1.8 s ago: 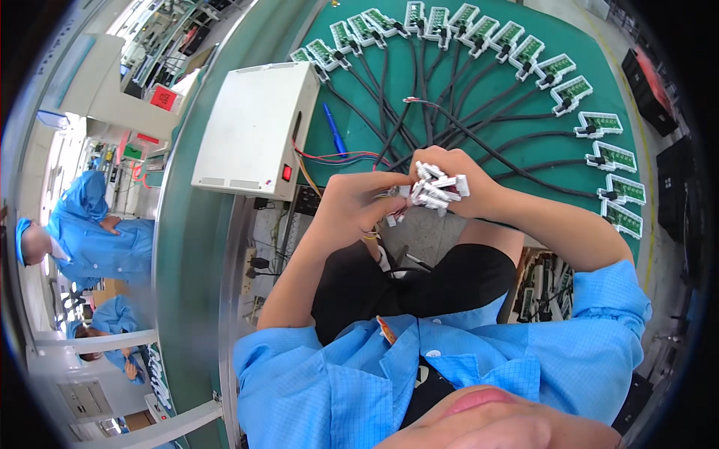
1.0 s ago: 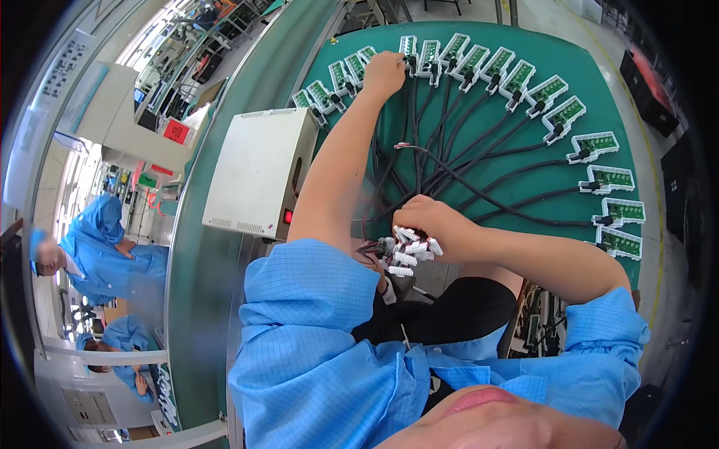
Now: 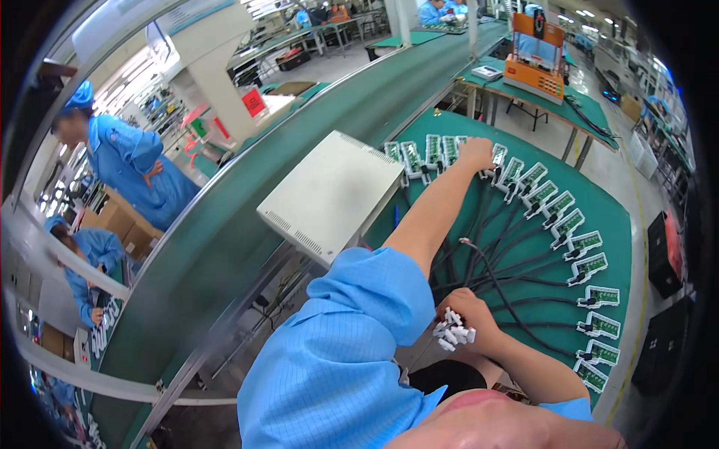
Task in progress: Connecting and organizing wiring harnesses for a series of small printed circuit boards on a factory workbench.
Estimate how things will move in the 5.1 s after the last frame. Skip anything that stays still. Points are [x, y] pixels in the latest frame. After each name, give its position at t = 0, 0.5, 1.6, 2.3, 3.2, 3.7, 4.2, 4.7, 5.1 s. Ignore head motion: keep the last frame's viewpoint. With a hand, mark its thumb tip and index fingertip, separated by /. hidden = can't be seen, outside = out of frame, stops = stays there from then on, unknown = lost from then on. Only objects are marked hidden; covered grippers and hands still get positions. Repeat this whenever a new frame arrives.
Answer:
bundle of black cables with white connectors: [454, 330] [470, 314] [482, 307] [474, 314] [446, 287] [472, 289] [499, 290] [484, 306] [481, 303]
tester plug with colored wires: [428, 312] [439, 307] [423, 291] [445, 307] hidden hidden [445, 299] [437, 312] [432, 310]
left hand: [493, 168]/[488, 158] [520, 211]/[513, 202] [433, 303]/[428, 296] [456, 323]/[455, 305] [446, 282]/[445, 279] [449, 281]/[447, 281] [448, 312]/[449, 291] [441, 322]/[442, 298] [440, 322]/[446, 302]
right hand: [440, 329]/[444, 317] [449, 314]/[456, 305] [453, 305]/[459, 296] [456, 304]/[454, 295] [445, 279]/[445, 271] [449, 278]/[451, 276] [464, 295]/[467, 298] [452, 305]/[459, 304] [455, 302]/[459, 302]

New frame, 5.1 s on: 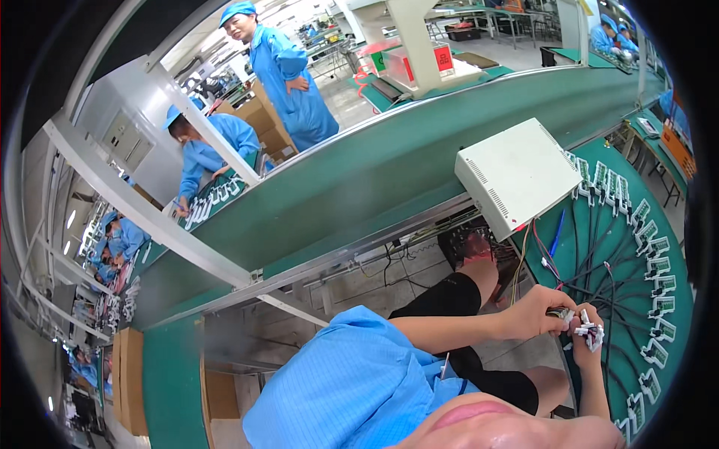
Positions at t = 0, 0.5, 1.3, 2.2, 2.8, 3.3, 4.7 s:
bundle of black cables with white connectors: [589, 331] [579, 338] [536, 327] [540, 344] [540, 345] [545, 348] [549, 354]
tester plug with colored wires: [561, 314] [558, 316] [532, 308] [535, 318] [533, 320] [536, 322] [542, 330]
left hand: [561, 328]/[574, 312] [556, 330]/[570, 316] [622, 311]/[630, 299] [603, 200]/[583, 176] [596, 198]/[578, 171] stops
right hand: [573, 318]/[573, 321] [560, 330]/[561, 323] [535, 332]/[542, 314] [542, 337]/[546, 324] [542, 340]/[546, 327] stops

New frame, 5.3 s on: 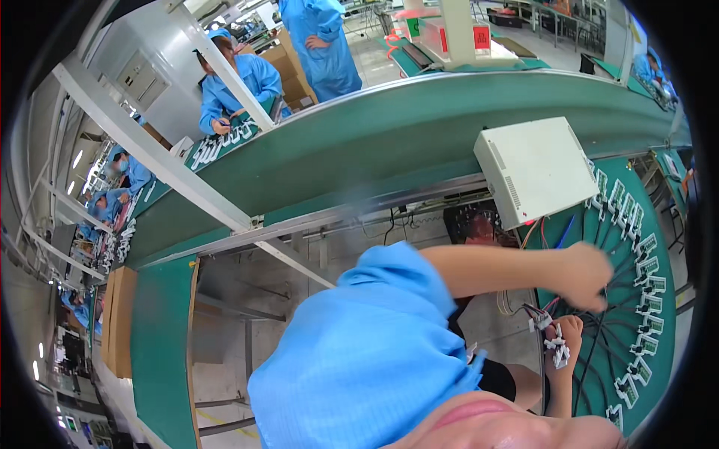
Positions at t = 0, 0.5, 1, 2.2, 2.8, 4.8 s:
bundle of black cables with white connectors: [557, 349] [552, 340] [553, 349] [557, 347] [582, 332] [532, 339]
tester plug with colored wires: [540, 321] [542, 310] [530, 288] [544, 308] [557, 311] hidden
left hand: [595, 305]/[588, 281] [542, 321]/[538, 314] [536, 299]/[532, 294] [549, 322]/[547, 313] [548, 327]/[564, 319] [590, 331]/[600, 323]
right hand: [547, 325]/[553, 328] [541, 322]/[546, 321] [544, 326]/[551, 316] [546, 329]/[552, 319] [564, 322]/[563, 321] [531, 335]/[536, 320]

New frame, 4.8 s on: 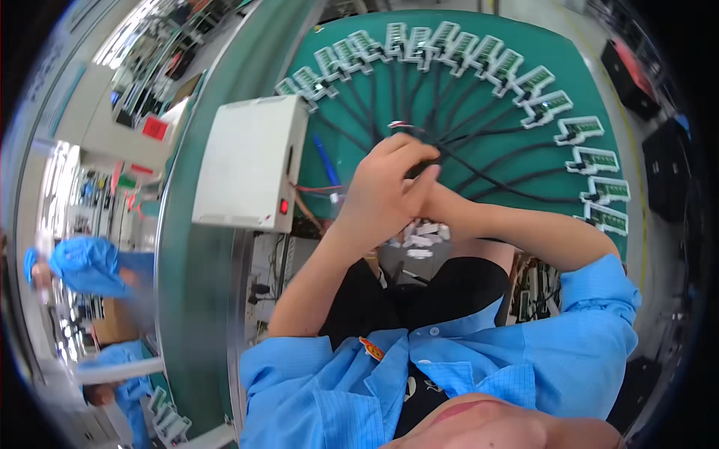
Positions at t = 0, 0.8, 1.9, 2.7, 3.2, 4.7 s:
bundle of black cables with white connectors: [422, 237] [426, 245] [442, 206] [443, 224] [444, 233] [425, 233]
tester plug with colored wires: hidden hidden [401, 229] [361, 255] [374, 219] [390, 227]
left hand: [437, 174]/[437, 154] [541, 134]/[536, 129] [403, 220]/[389, 215] [387, 250]/[376, 240] [399, 215]/[401, 218] [382, 223]/[390, 213]
right hand: [417, 236]/[402, 226] [418, 226]/[405, 227] [416, 210]/[416, 204] [411, 227]/[406, 219] [412, 228]/[405, 211] [405, 233]/[410, 224]

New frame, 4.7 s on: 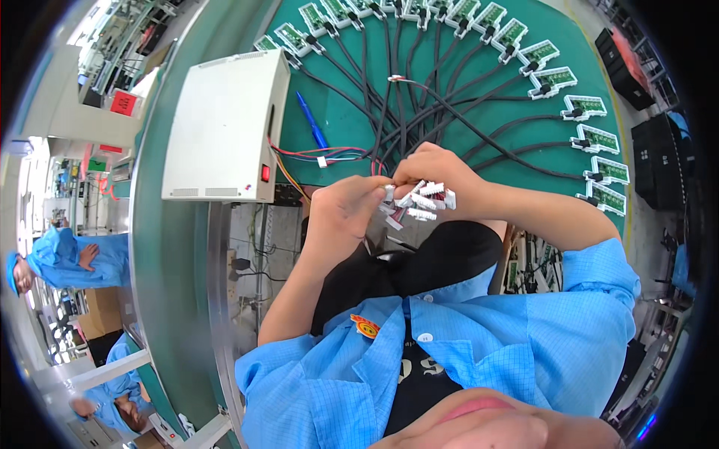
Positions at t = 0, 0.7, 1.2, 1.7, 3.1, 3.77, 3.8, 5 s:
bundle of black cables with white connectors: [424, 201] [431, 197] [440, 194] [440, 195] [465, 149] [450, 165] [448, 165] [447, 155]
tester plug with colored wires: [385, 194] [388, 192] [398, 188] [400, 188] [410, 171] [385, 196] [389, 196] [382, 180]
left hand: [377, 190]/[385, 179] [352, 28]/[312, 30] [342, 33]/[314, 23] [347, 31]/[309, 16] [415, 187]/[403, 177] [413, 210]/[398, 190] [418, 210]/[404, 190] [402, 188]/[391, 166]
right hand: [401, 201]/[406, 191] [409, 197]/[406, 185] [405, 192]/[410, 184] [406, 192]/[408, 185] [423, 143]/[426, 143] [411, 165]/[415, 160] [413, 169]/[416, 162] [415, 159]/[420, 159]

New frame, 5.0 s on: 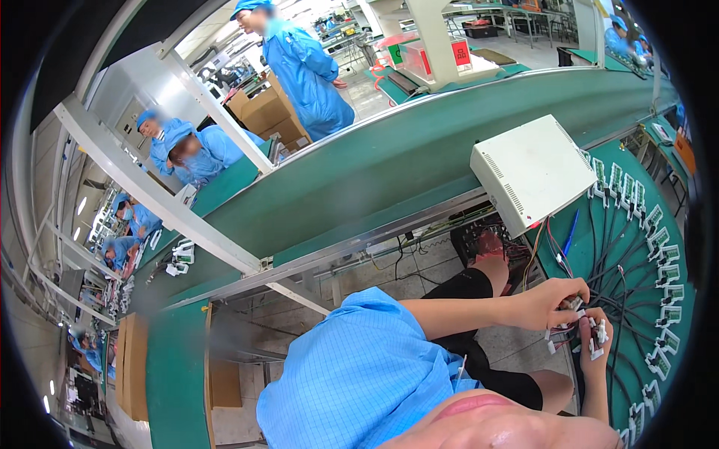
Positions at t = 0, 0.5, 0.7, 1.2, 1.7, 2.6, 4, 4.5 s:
bundle of black cables with white connectors: [595, 335] [603, 335] [603, 336] [597, 344] [558, 336] [551, 339] [613, 335] [597, 335]
tester plug with colored wires: [571, 304] [573, 309] [572, 310] [577, 323] [550, 309] hidden hidden [552, 316]
left hand: [573, 320]/[581, 304] [571, 324]/[586, 309] [573, 326]/[586, 313] [570, 333]/[585, 321] [616, 286]/[623, 272] [664, 305]/[663, 291] [571, 336]/[576, 329] [559, 330]/[565, 316]
right hand: [584, 317]/[584, 320] [588, 318]/[588, 324] [588, 321]/[588, 322] [583, 323]/[584, 326] [555, 340]/[561, 321] [546, 337]/[551, 319] [594, 315]/[591, 316] [582, 318]/[580, 317]

